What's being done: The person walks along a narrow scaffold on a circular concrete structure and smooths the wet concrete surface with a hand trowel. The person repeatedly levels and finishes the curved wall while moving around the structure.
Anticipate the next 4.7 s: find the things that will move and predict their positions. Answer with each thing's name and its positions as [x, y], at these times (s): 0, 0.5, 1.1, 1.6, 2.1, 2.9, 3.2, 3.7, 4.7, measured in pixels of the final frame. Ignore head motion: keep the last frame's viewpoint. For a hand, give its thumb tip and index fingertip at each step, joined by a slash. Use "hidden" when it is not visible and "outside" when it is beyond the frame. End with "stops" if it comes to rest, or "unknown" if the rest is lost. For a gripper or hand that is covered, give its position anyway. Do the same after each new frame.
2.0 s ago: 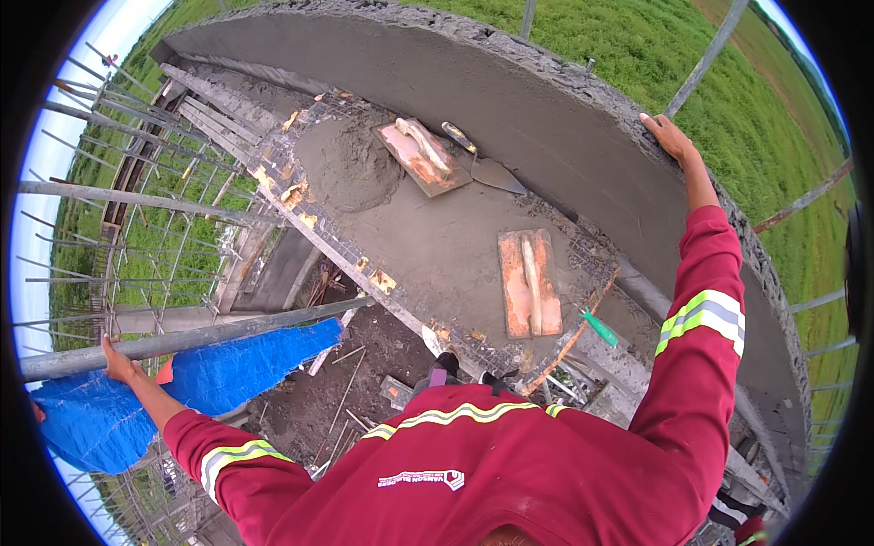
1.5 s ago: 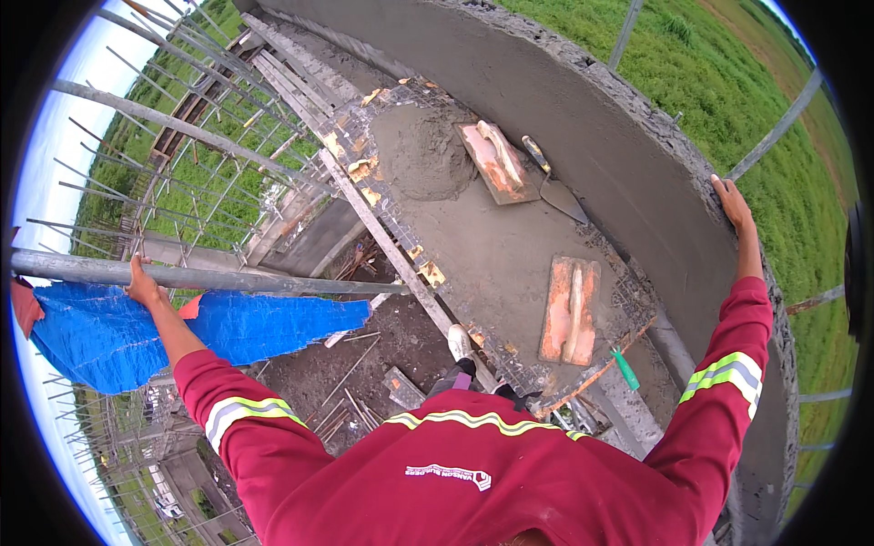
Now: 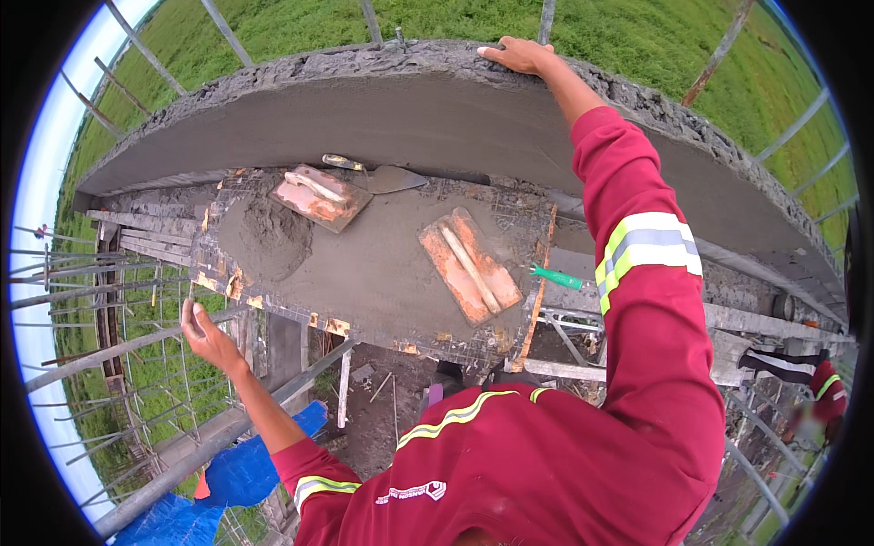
left hand: [194, 314]/[185, 309] [427, 35]/[403, 36] [408, 34]/[403, 38] [396, 21]/[391, 23] [398, 20]/[394, 21] [648, 320]/[664, 299] [633, 317]/[649, 285] stops
right hand: [475, 54]/[503, 45] [471, 53]/[495, 48] [526, 119]/[544, 97] [479, 475]/[463, 484] outside outside outside outside outside

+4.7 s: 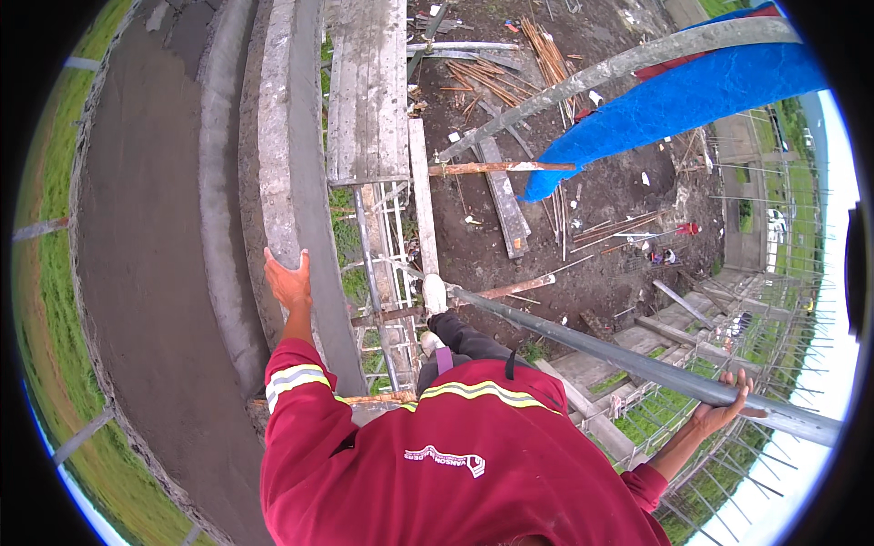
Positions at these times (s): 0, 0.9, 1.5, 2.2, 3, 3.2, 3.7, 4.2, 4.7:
left hand: [305, 253]/[265, 250] [350, 327]/[314, 317] [326, 343]/[303, 319] stops
right hand: [746, 387]/[747, 381] [751, 351]/[748, 344] [739, 351]/[739, 342] stops

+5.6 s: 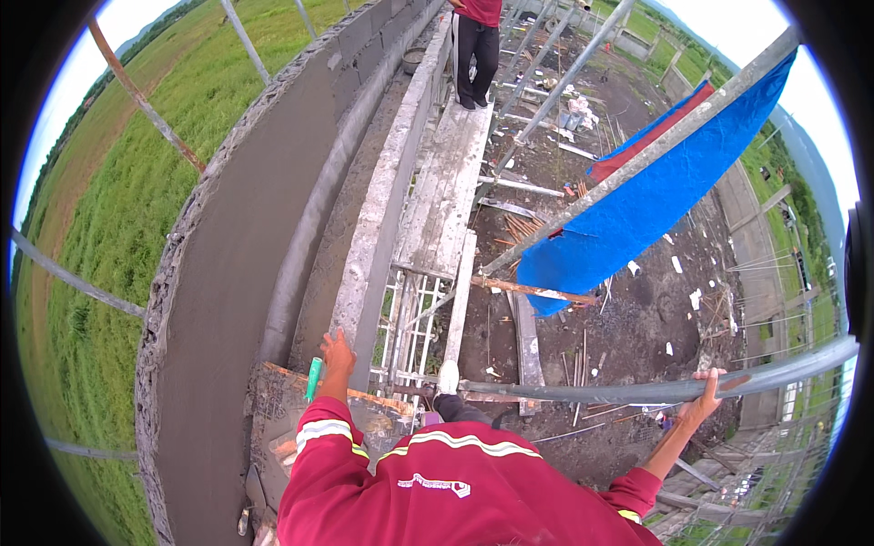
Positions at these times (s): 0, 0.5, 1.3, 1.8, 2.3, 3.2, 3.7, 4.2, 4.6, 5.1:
left hand: [352, 357]/[338, 329] [356, 325]/[335, 337] [361, 363]/[345, 374] [382, 330]/[362, 312] [362, 343]/[354, 318] [355, 349]/[325, 318] [354, 350]/[325, 318] [362, 345]/[334, 317] [361, 338]/[336, 312] [358, 331]/[339, 311]
right hand: [715, 370]/[719, 369] [722, 366]/[719, 366] [708, 348]/[710, 344] [716, 356]/[720, 347] [725, 369]/[729, 360] [716, 380]/[719, 378] [716, 380]/[719, 378] [728, 356]/[726, 348] [719, 304]/[716, 294] [724, 275]/[721, 264]

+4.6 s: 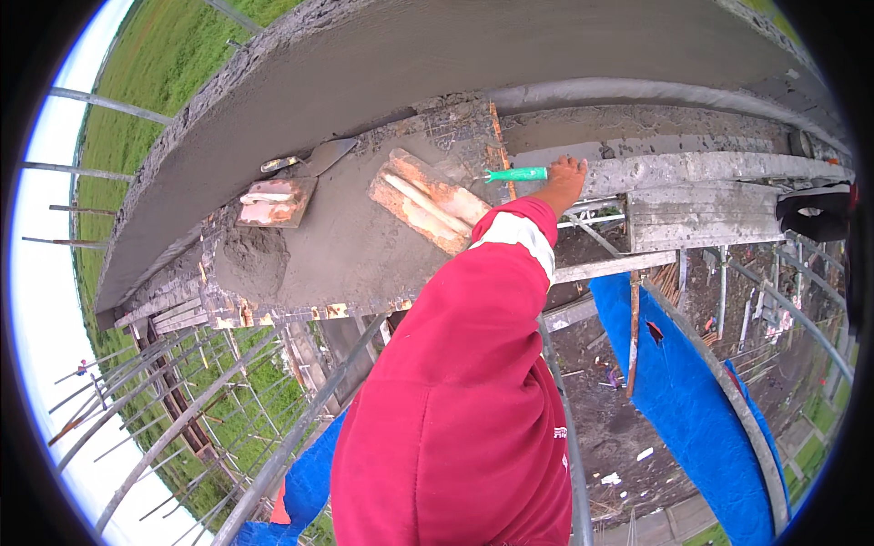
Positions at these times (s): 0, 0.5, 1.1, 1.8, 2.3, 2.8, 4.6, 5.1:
left hand: [567, 197]/[583, 159] [572, 190]/[584, 160] [569, 193]/[582, 161] [571, 199]/[576, 157] [578, 202]/[582, 161] [575, 201]/[579, 161] [557, 192]/[563, 150] [556, 197]/[559, 151]
right hand: outside/[650, 545] outside outside outside outside outside unknown

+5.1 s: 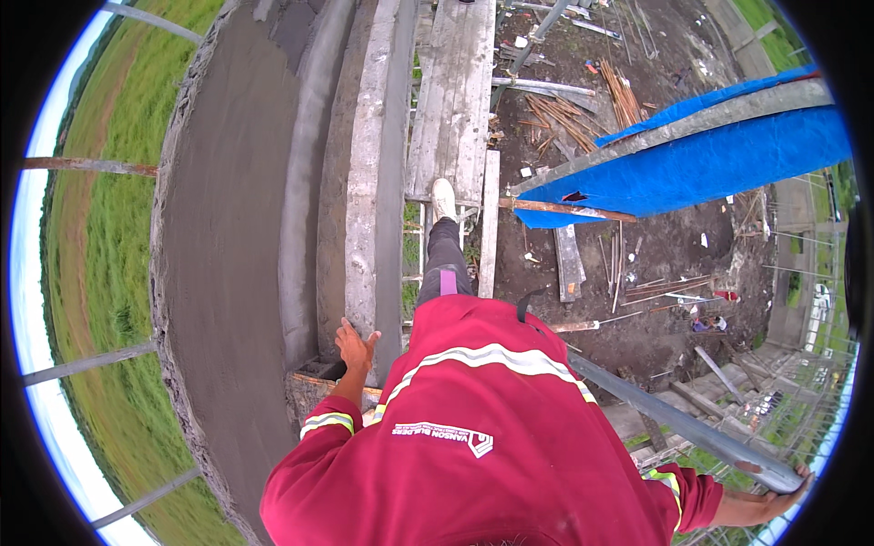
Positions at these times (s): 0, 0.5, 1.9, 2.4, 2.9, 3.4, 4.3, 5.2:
left hand: [380, 336]/[342, 320] [388, 121]/[350, 108] [393, 60]/[364, 60] [383, 74]/[357, 75] outside/[366, 1] [395, 0]/[372, 1] [391, 6]/[384, 10] [394, 4]/[376, 8]

